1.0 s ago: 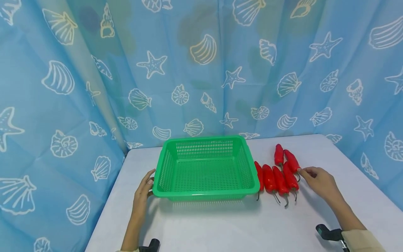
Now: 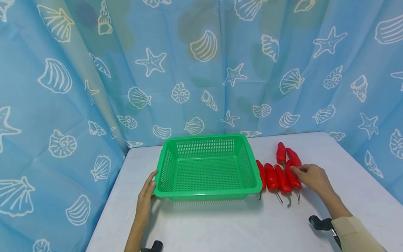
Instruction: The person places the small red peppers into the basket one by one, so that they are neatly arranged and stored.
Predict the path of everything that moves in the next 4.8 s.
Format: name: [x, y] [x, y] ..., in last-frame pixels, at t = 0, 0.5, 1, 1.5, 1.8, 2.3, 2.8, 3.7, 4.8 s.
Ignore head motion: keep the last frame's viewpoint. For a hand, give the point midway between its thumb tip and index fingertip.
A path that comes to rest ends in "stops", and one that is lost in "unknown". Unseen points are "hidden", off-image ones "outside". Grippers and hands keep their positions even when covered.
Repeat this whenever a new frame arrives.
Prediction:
small red pepper: [293, 176] [292, 177] [292, 178] [294, 180] [297, 177] [294, 173] [286, 166] [264, 160] [240, 156]
right hand: [296, 169] [293, 170] [290, 170] [293, 171] [297, 166] [293, 160] [287, 153] [263, 146] [238, 142]

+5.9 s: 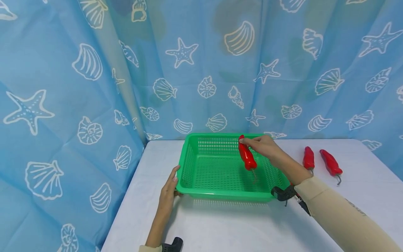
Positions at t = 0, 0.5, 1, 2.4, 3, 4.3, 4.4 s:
small red pepper: [247, 155] [238, 154] [228, 153] [210, 162] [201, 168] stops
right hand: [244, 143] [236, 143] [227, 144] [211, 152] [203, 158] stops

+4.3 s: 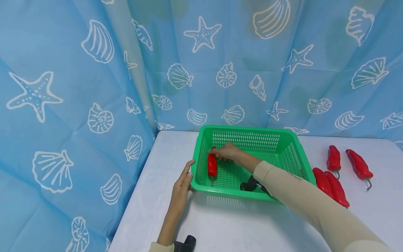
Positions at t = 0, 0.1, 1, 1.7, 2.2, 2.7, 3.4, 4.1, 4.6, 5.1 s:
right hand: [216, 154] [216, 154] [226, 150] [244, 146] [264, 146] [282, 149] [302, 151] [320, 161] [330, 165] [333, 172]

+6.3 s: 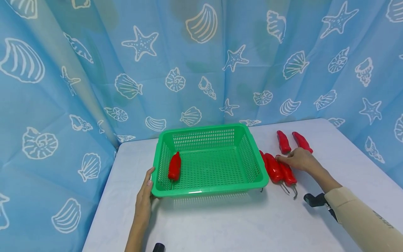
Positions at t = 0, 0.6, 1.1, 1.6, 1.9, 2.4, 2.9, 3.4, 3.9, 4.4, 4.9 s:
small red pepper: [286, 171] [289, 172] [288, 168] [285, 163] [283, 162] [276, 159] [269, 155] [262, 153] [252, 151] [243, 151] [235, 150]
right hand: [282, 162] [284, 162] [283, 158] [280, 152] [278, 149] [273, 148] [264, 143] [257, 140] [248, 139] [240, 139] [233, 139]

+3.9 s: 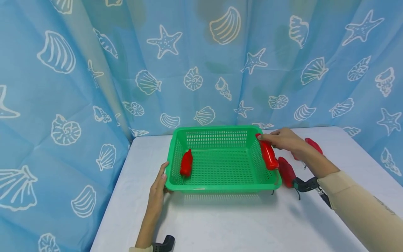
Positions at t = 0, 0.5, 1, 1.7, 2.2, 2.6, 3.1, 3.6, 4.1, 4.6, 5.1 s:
small red pepper: [268, 153] [259, 152] [251, 151] [240, 150] [234, 151] [229, 152] [222, 153] [215, 155] [210, 158] [202, 159] [200, 160]
right hand: [262, 141] [254, 141] [247, 140] [237, 139] [232, 140] [228, 142] [221, 143] [216, 145] [211, 147] [205, 149] [203, 150]

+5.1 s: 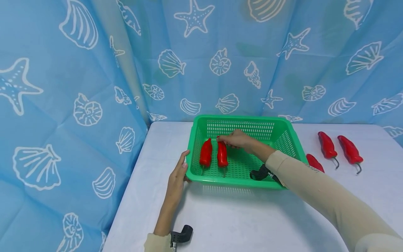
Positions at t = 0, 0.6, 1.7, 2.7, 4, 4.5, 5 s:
right hand: [225, 142] [221, 144] [232, 134] [274, 133] [311, 144] [315, 150] [319, 156]

